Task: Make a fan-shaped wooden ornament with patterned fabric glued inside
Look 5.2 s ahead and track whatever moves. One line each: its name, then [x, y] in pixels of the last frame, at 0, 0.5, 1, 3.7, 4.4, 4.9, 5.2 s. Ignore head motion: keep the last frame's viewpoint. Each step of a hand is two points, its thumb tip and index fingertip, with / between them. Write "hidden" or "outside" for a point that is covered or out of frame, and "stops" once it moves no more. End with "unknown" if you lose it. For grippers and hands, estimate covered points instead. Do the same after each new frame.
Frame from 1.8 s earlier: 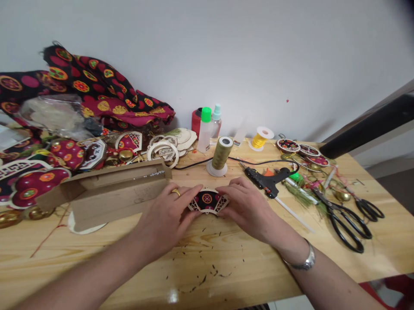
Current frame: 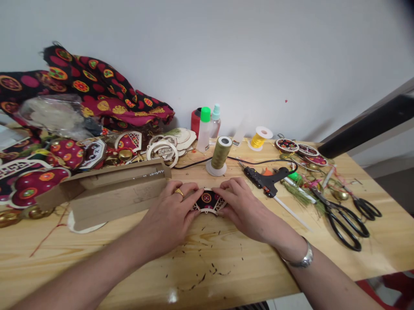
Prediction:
left hand: [197, 208]/[204, 193] [196, 206]/[205, 193] [195, 204]/[205, 193] [167, 268]/[175, 257] [185, 191]/[178, 216] [170, 205]/[171, 231] [171, 195]/[174, 220]
right hand: [221, 208]/[209, 192] [220, 209]/[209, 192] [220, 210]/[210, 193] [216, 229]/[218, 238] [227, 188]/[233, 207] [232, 179]/[238, 195] [238, 179]/[242, 194]

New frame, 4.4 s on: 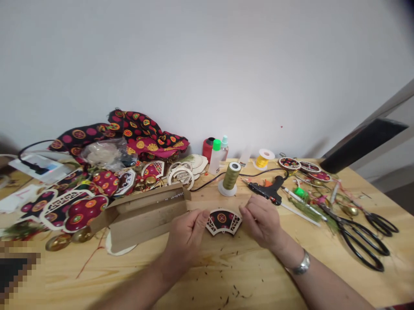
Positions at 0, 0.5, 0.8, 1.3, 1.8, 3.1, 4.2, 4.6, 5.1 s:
left hand: [207, 211]/[203, 234] [198, 223]/[199, 247] [198, 214]/[200, 238] [204, 220]/[204, 239] [202, 210]/[202, 232] [211, 215]/[219, 205] [218, 223]/[224, 220] [216, 221]/[222, 218] [228, 228]/[223, 197]
right hand: [242, 206]/[249, 224] [245, 198]/[252, 213] [250, 198]/[255, 212] [250, 197]/[254, 211] [250, 190]/[246, 192] [248, 198]/[247, 202] [268, 210]/[263, 215] [259, 206]/[254, 213] [235, 219]/[225, 230]

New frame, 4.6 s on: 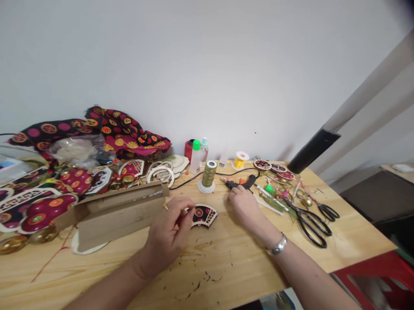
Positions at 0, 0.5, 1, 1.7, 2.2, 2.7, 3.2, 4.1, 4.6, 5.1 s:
length of thin olive-green thread: hidden [193, 209] [180, 169] hidden [233, 223] [197, 237] [203, 230] [201, 232] [199, 236] [205, 235]
left hand: [190, 212]/[195, 209] [199, 214]/[196, 188] [164, 174]/[167, 177] [124, 252]/[121, 259] [166, 232]/[176, 226] [177, 234]/[191, 232] [199, 236]/[203, 232] [201, 234]/[207, 230] [199, 235]/[208, 239] [202, 236]/[209, 230]
right hand: [233, 202]/[228, 208] [204, 205]/[195, 215] [189, 162]/[181, 155] unknown

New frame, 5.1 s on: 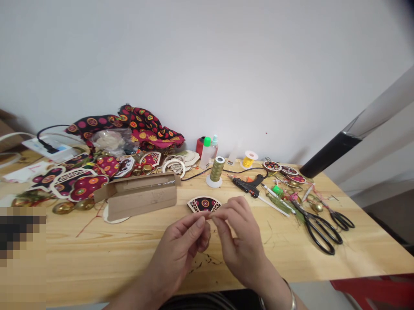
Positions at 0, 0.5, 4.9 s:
length of thin olive-green thread: [208, 217] [203, 233] [213, 208]
left hand: [206, 217]/[212, 214] [194, 205]/[205, 203] [191, 216]/[191, 201]
right hand: [221, 218]/[213, 226] [203, 269]/[200, 286] [230, 208]/[235, 217]

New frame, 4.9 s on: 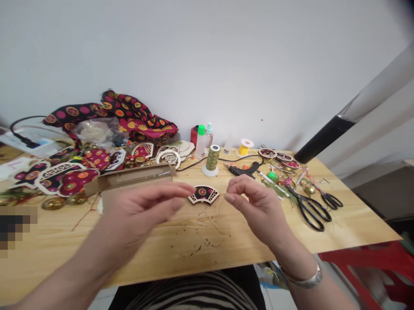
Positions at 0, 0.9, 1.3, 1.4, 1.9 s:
length of thin olive-green thread: [208, 195] [201, 204] [208, 202] [208, 201] [221, 193]
left hand: [186, 204]/[186, 190] [184, 190]/[182, 191] [176, 190]/[175, 191] [177, 191]/[177, 193] [183, 193]/[191, 180]
right hand: [225, 194]/[230, 202] [218, 211]/[219, 220] [235, 206]/[238, 215] [236, 203]/[239, 212] [230, 191]/[234, 200]

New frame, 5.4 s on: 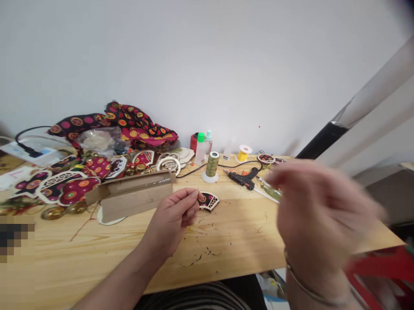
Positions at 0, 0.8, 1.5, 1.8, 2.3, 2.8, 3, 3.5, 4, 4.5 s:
length of thin olive-green thread: [233, 184] [209, 185] [208, 178] [197, 190] [191, 209] [202, 203] [205, 203] [213, 211] [214, 211] [212, 208]
left hand: [201, 193]/[202, 200] [205, 195]/[207, 198] [194, 187]/[194, 190] [181, 178]/[184, 180] [192, 182]/[194, 184] [188, 183]/[189, 185] [190, 186]/[190, 189] [209, 210]/[211, 217] [210, 212]/[210, 224] [206, 203]/[207, 211]
right hand: [244, 175]/[233, 169] [216, 179]/[217, 180] [223, 159]/[220, 165] [211, 199]/[213, 198] [189, 227]/[187, 218] [213, 211]/[213, 221] [218, 208]/[217, 219] stops

